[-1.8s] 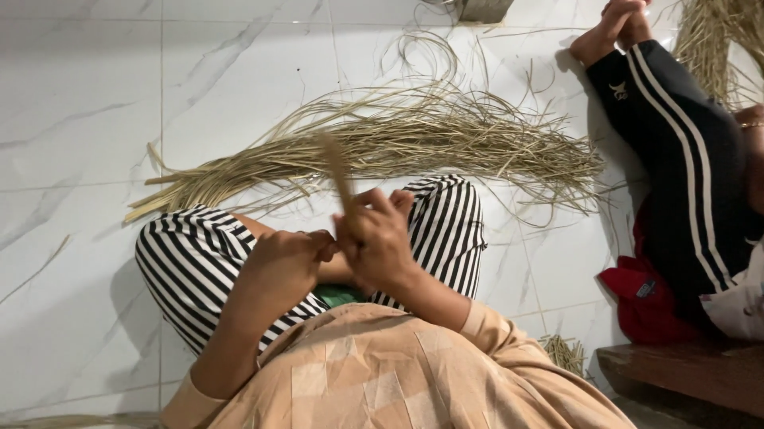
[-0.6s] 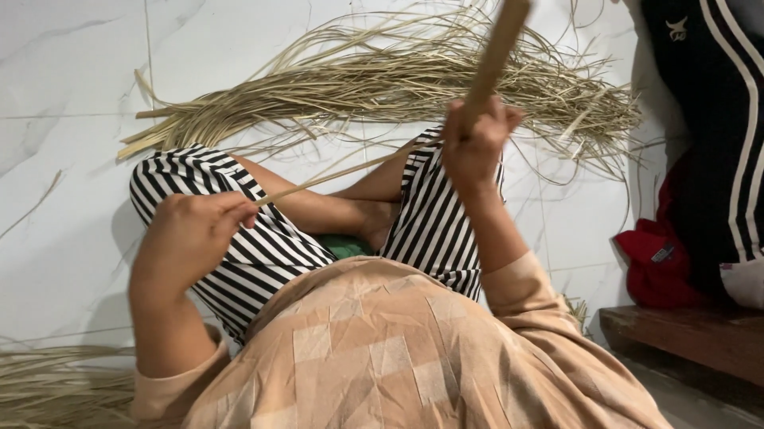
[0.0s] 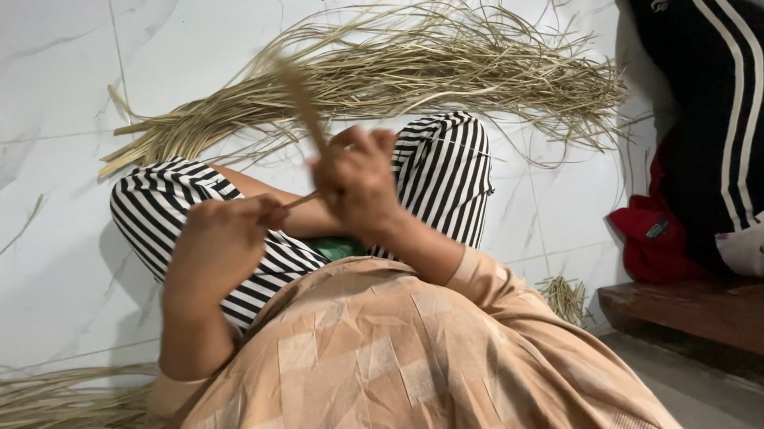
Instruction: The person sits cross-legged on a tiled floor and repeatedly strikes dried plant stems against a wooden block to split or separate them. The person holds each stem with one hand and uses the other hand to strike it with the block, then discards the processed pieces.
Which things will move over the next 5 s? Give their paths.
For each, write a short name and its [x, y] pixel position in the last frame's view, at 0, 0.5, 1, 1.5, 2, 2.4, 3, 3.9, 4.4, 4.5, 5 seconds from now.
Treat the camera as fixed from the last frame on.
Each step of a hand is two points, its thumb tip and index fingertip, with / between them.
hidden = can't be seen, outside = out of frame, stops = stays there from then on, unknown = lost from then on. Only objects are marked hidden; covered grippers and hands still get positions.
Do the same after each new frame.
flat bamboo stick: [304, 113] [388, 69] [437, 73] [528, 13] [295, 128] [543, 52] [362, 70] [585, 36] [277, 143] [347, 102] [625, 48]
long dried plant strip: [304, 199] [314, 189] [321, 187] [272, 160] [300, 205] [338, 173] [308, 154] [337, 162] [300, 199] [309, 192] [362, 167]
left hand: [268, 210]/[276, 229] [264, 211]/[269, 231] [240, 230]/[237, 245] [168, 253]/[180, 249] [255, 228]/[253, 240] [174, 246]/[186, 242] [266, 169]/[270, 166] [155, 234]/[167, 244] [301, 206]/[297, 210] [278, 208]/[273, 216] [166, 234]/[172, 222]
right hand: [309, 162]/[325, 184] [381, 131]/[377, 141] [411, 122]/[412, 151] [512, 27]/[497, 48] [321, 162]/[327, 178] [511, 75]/[505, 101] [352, 122]/[351, 138] [557, 41]/[537, 79] [299, 174]/[309, 181] [371, 131]/[360, 137] [589, 63]/[571, 87]

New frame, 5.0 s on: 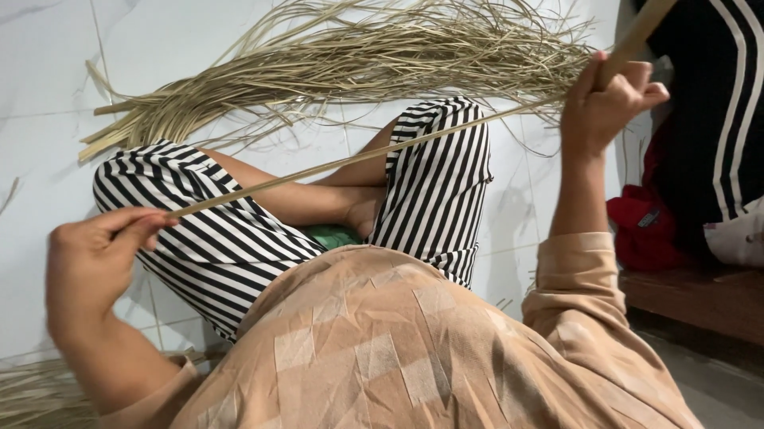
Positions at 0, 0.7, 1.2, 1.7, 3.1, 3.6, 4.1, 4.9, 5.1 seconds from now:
flat bamboo stick: [637, 36] [656, 24] [640, 9] [387, 80] [262, 215] [530, 62] [554, 39] [366, 125] [490, 73]
long dried plant strip: [364, 155] [382, 141] [398, 137] [315, 163] [406, 122] [321, 203] [315, 173] [301, 209] [302, 202]
left hand: [158, 223]/[164, 211] [186, 196]/[198, 192] [177, 206]/[201, 204] [289, 190]/[290, 190] [283, 242]/[278, 246] [162, 300]/[184, 285] [116, 294]/[145, 286] [179, 273]/[190, 282] [125, 275]/[142, 294]
right hand: [599, 51]/[578, 75] [620, 48]/[593, 86] [613, 34]/[589, 79] [390, 130]/[399, 120] [298, 208]/[304, 207] [479, 89]/[477, 111] [533, 66]/[527, 87] [370, 143]/[376, 171] [462, 130]/[475, 130]

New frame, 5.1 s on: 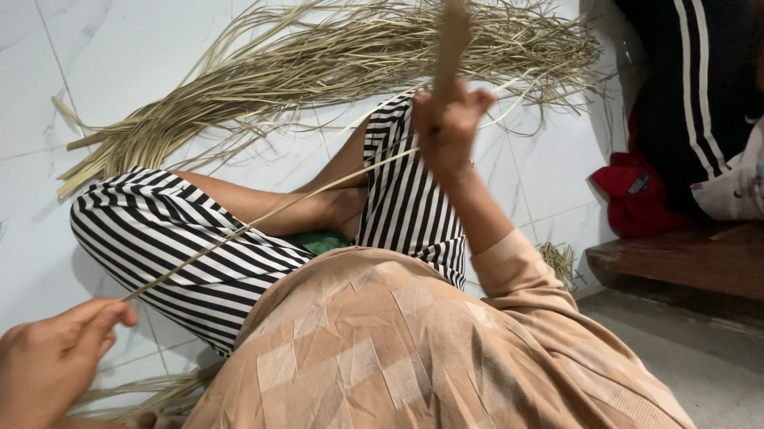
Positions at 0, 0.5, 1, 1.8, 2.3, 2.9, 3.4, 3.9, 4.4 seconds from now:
flat bamboo stick: [449, 57] [539, 21] [158, 208] [216, 241] [450, 42] [331, 222] [520, 31] [290, 63] [244, 105]
long dried plant strip: [277, 211] [277, 188] [234, 253] [359, 144] [295, 188] [269, 235] [280, 206] [440, 98] [410, 131]
left hand: [111, 305]/[131, 321] [123, 306]/[140, 317] [203, 288]/[202, 278] [224, 288]/[211, 299] [175, 298]/[185, 304] [227, 277]/[200, 309] [120, 325]/[141, 343] [360, 194]/[307, 105] [300, 181]/[302, 198]
right hand: [429, 119]/[442, 117] [524, 26]/[507, 60] [237, 232]/[241, 213] [268, 203]/[279, 214] [423, 72]/[422, 102] [304, 191]/[310, 177] [496, 25]/[489, 60] [318, 95]/[335, 107] [288, 143]/[315, 147]

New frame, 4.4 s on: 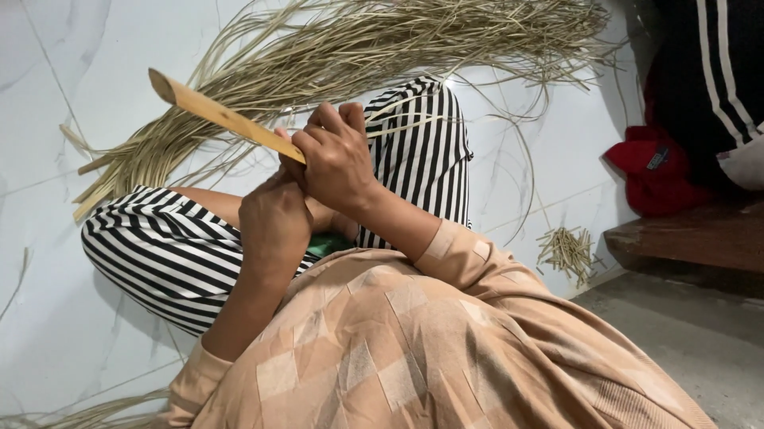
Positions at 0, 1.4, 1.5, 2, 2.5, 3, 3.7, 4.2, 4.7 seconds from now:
flat bamboo stick: [227, 117] [380, 60] [419, 39] [326, 81] [387, 71] [554, 15] [320, 108] [573, 18] [615, 30]
long dried plant strip: [400, 126] [290, 215] [301, 201] [269, 190] [276, 220] [299, 193] [266, 217] [290, 191] [261, 191]
left hand: [295, 186]/[299, 202] [227, 274]/[241, 290] [202, 292]/[219, 299] [231, 269]/[237, 248] [187, 295]/[208, 295] [78, 318]/[105, 328] [201, 267]/[210, 267] [63, 314]/[92, 293] [58, 240]/[78, 240]
right hand: [274, 151]/[304, 152] [369, 85]/[372, 111] [402, 61]/[405, 92] [334, 119]/[331, 121] [362, 103]/[369, 119] [528, 19]/[518, 60] [317, 155]/[327, 151] [526, 45]/[503, 87] [576, 70]/[591, 82]

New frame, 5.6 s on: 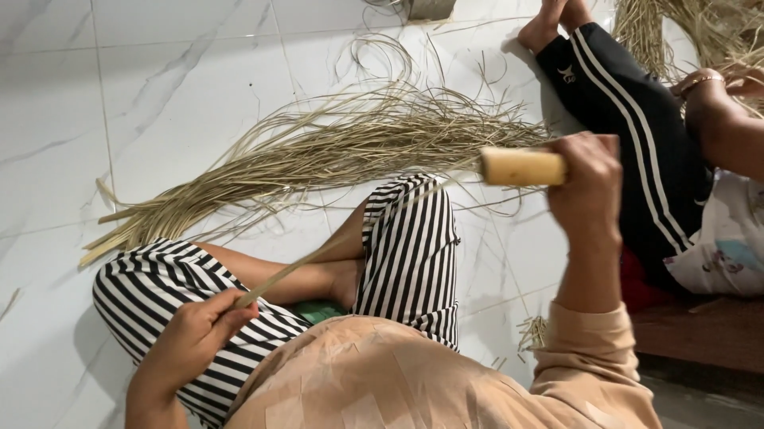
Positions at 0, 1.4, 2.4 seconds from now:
flat bamboo stick: [525, 167] [375, 194] [478, 101]
long dried plant strip: [328, 247] [340, 213] hidden
left hand: [252, 309]/[257, 316] [314, 241]/[325, 244] [216, 286]/[226, 284]
right hand: [560, 150]/[547, 154] [330, 246]/[332, 245] [451, 141]/[453, 158]

